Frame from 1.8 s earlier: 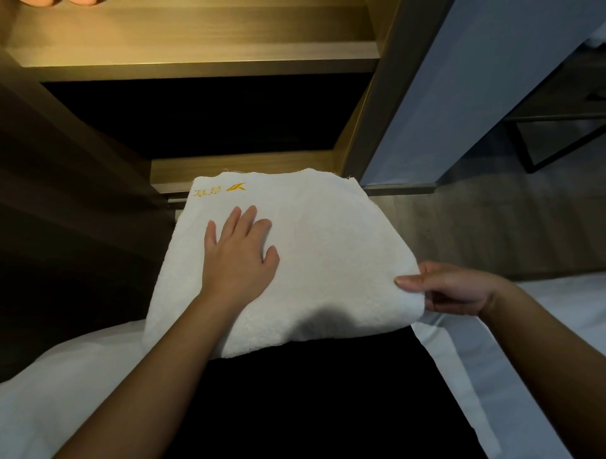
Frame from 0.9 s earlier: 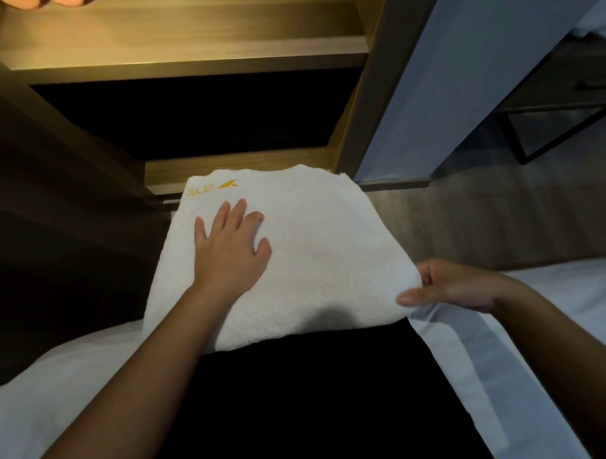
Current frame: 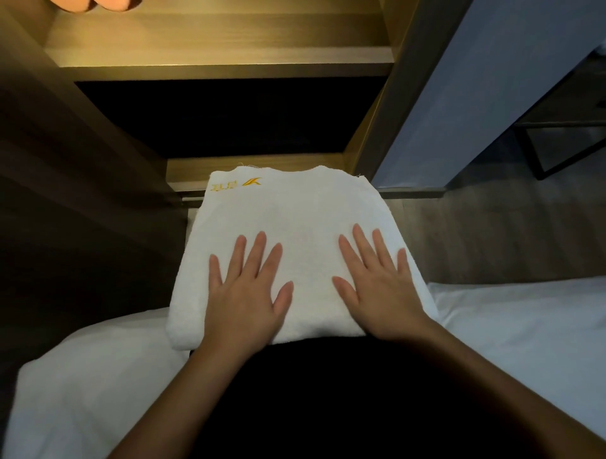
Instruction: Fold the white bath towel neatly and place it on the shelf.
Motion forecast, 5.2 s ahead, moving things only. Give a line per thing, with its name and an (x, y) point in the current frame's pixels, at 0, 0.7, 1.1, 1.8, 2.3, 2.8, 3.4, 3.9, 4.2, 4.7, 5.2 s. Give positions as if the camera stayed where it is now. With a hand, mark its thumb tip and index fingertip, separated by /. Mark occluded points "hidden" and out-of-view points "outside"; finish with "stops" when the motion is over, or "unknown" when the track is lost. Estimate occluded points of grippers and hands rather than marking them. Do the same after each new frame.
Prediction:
white bath towel: (300, 254) (295, 243) (298, 245) (293, 256) (294, 248) (296, 254) (308, 288) (296, 260) (295, 260) (295, 266) (292, 268)
left hand: (292, 280)/(277, 239) (263, 304)/(268, 286) (264, 317)/(267, 290) (276, 325)/(272, 289) (256, 309)/(260, 282) (251, 323)/(259, 299) (246, 262)/(250, 254) (246, 219)/(242, 199) (288, 225)/(278, 194) (275, 245)/(258, 206) (206, 234)/(211, 262)
right hand: (333, 276)/(345, 231) (336, 288)/(324, 276) (334, 301)/(332, 272) (325, 320)/(303, 286) (330, 309)/(318, 287) (349, 309)/(337, 292) (346, 249)/(348, 240) (326, 215)/(327, 199) (320, 207)/(319, 189) (305, 216)/(306, 200) (302, 215)/(317, 206)

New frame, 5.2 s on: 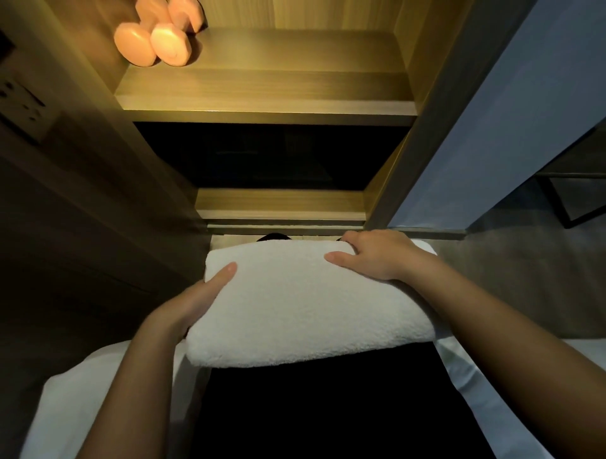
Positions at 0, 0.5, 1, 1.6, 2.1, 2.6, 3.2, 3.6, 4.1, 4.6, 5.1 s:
white bath towel: (312, 303) (316, 290) (322, 290) (324, 301) (325, 365) (326, 323) (323, 310) (314, 175) (318, 233) (313, 279) (313, 283)
left hand: (235, 263)/(234, 290) (236, 248)/(232, 251) (276, 243)/(272, 219) (251, 269)/(251, 248) (259, 273)/(226, 282) (249, 230)/(245, 239) (254, 205)/(250, 216) (214, 85)/(206, 50) (226, 251)/(238, 228) (270, 295)/(257, 275) (257, 281)/(251, 274)
right hand: (327, 251)/(340, 243) (333, 237)/(344, 241) (312, 237)/(322, 241) (343, 268)/(333, 269) (352, 262)/(363, 246) (366, 223)/(388, 213) (381, 223)/(388, 216) (417, 102)/(427, 71) (420, 252)/(403, 241) (359, 286)/(378, 272) (388, 278)/(388, 274)

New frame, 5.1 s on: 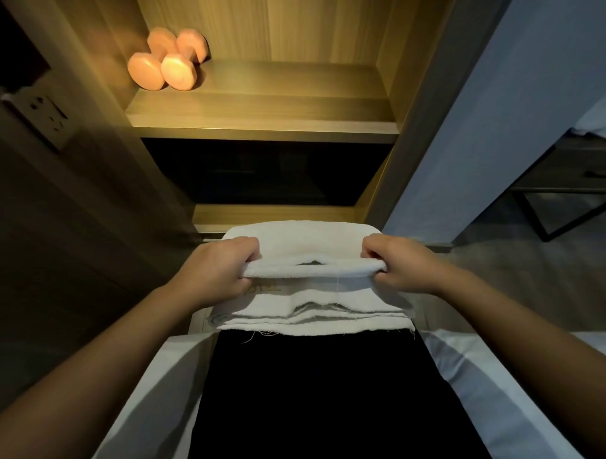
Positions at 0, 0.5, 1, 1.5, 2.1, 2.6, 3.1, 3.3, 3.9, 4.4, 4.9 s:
white bath towel: (309, 276) (308, 287) (310, 290) (311, 285) (303, 163) (306, 188) (310, 184) (310, 205) (299, 144) (316, 93) (303, 179)
left hand: (257, 276)/(252, 268) (248, 329)/(257, 315) (258, 358)/(256, 331) (256, 330)/(256, 321) (234, 122)/(242, 111) (242, 152)/(245, 148) (237, 160)/(265, 135) (246, 188)/(256, 167) (230, 154)/(225, 146) (234, 109)/(234, 106) (237, 108)/(229, 103)
right hand: (377, 272)/(376, 267) (379, 318)/(381, 310) (383, 349)/(365, 331) (370, 335)/(356, 314) (377, 129)/(367, 120) (368, 162)/(367, 154) (368, 165)/(351, 122) (367, 192)/(364, 183) (366, 148)/(364, 147) (379, 110)/(364, 102) (376, 112)/(367, 115)

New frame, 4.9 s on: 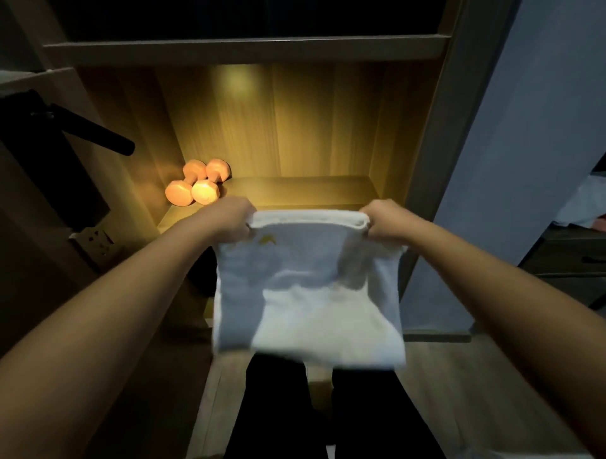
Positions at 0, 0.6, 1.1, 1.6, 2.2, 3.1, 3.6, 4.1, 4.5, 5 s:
white bath towel: (309, 289) (312, 313) (316, 344) (319, 358) (317, 291) (329, 422) (330, 424) (324, 414) (328, 408) (326, 405)
left hand: (252, 232)/(246, 229) (249, 248)/(245, 242) (246, 284)/(244, 277) (238, 317)/(244, 317) (213, 263)/(222, 251) (311, 363)/(305, 336) (262, 364)/(246, 384) (249, 368)/(235, 384) (247, 340)/(239, 354) (237, 383)/(229, 392)
right hand: (367, 230)/(361, 233) (367, 248)/(365, 247) (375, 280)/(373, 273) (393, 307)/(389, 311) (406, 258)/(395, 253) (335, 364)/(339, 336) (387, 354)/(398, 374) (382, 343)/(390, 342) (393, 336)/(396, 346) (399, 367)/(403, 376)

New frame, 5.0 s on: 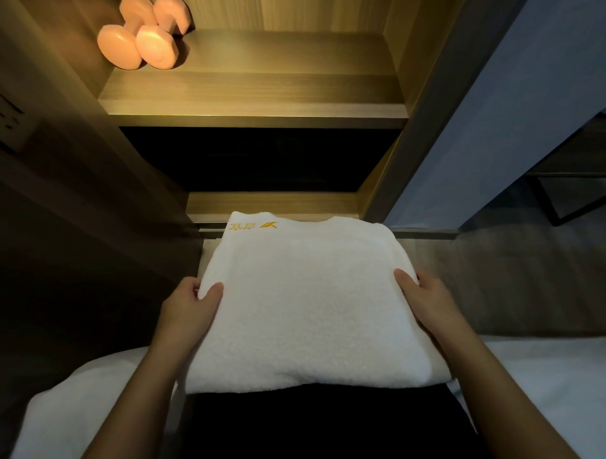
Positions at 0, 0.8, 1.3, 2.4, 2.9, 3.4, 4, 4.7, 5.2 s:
white bath towel: (314, 303) (315, 308) (317, 313) (316, 306) (318, 309) (314, 315) (316, 309) (314, 304) (312, 303)
left hand: (219, 283)/(212, 290) (212, 318)/(205, 311) (209, 323)/(209, 329) (303, 379)/(311, 323) (282, 389)/(294, 332) (217, 395)/(221, 338) (177, 275)/(192, 279) (206, 270)/(208, 277) (289, 271)/(291, 236)
right hand: (395, 269)/(397, 276) (428, 327)/(434, 329) (439, 348)/(429, 348) (349, 372)/(331, 328) (369, 372)/(346, 324) (419, 377)/(410, 323) (450, 269)/(425, 272) (417, 271)/(410, 276) (344, 278)/(338, 241)

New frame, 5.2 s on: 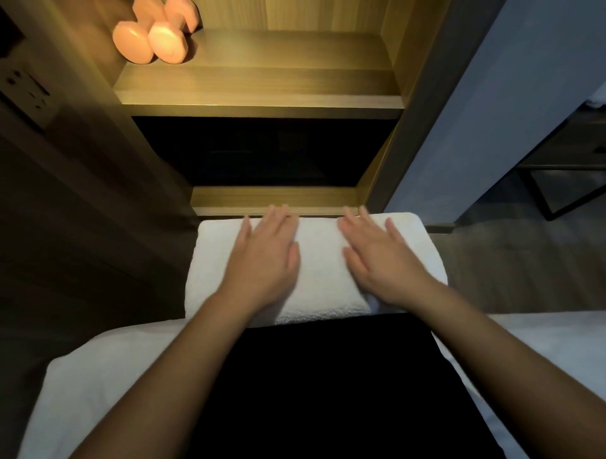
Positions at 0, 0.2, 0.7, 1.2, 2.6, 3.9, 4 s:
white bath towel: (315, 269) (317, 277) (311, 278) (313, 272) (315, 69) (323, 32) (323, 31)
left hand: (294, 237)/(295, 208) (310, 264)/(303, 228) (256, 266)/(227, 239) (221, 255)/(230, 272) (251, 55)/(236, 18) (307, 58)/(303, 15) (306, 57)/(303, 13)
right hand: (344, 245)/(338, 213) (335, 262)/(334, 230) (370, 259)/(385, 233) (406, 258)/(402, 279) (378, 57)/(391, 42) (353, 60)/(339, 15) (354, 57)/(339, 11)

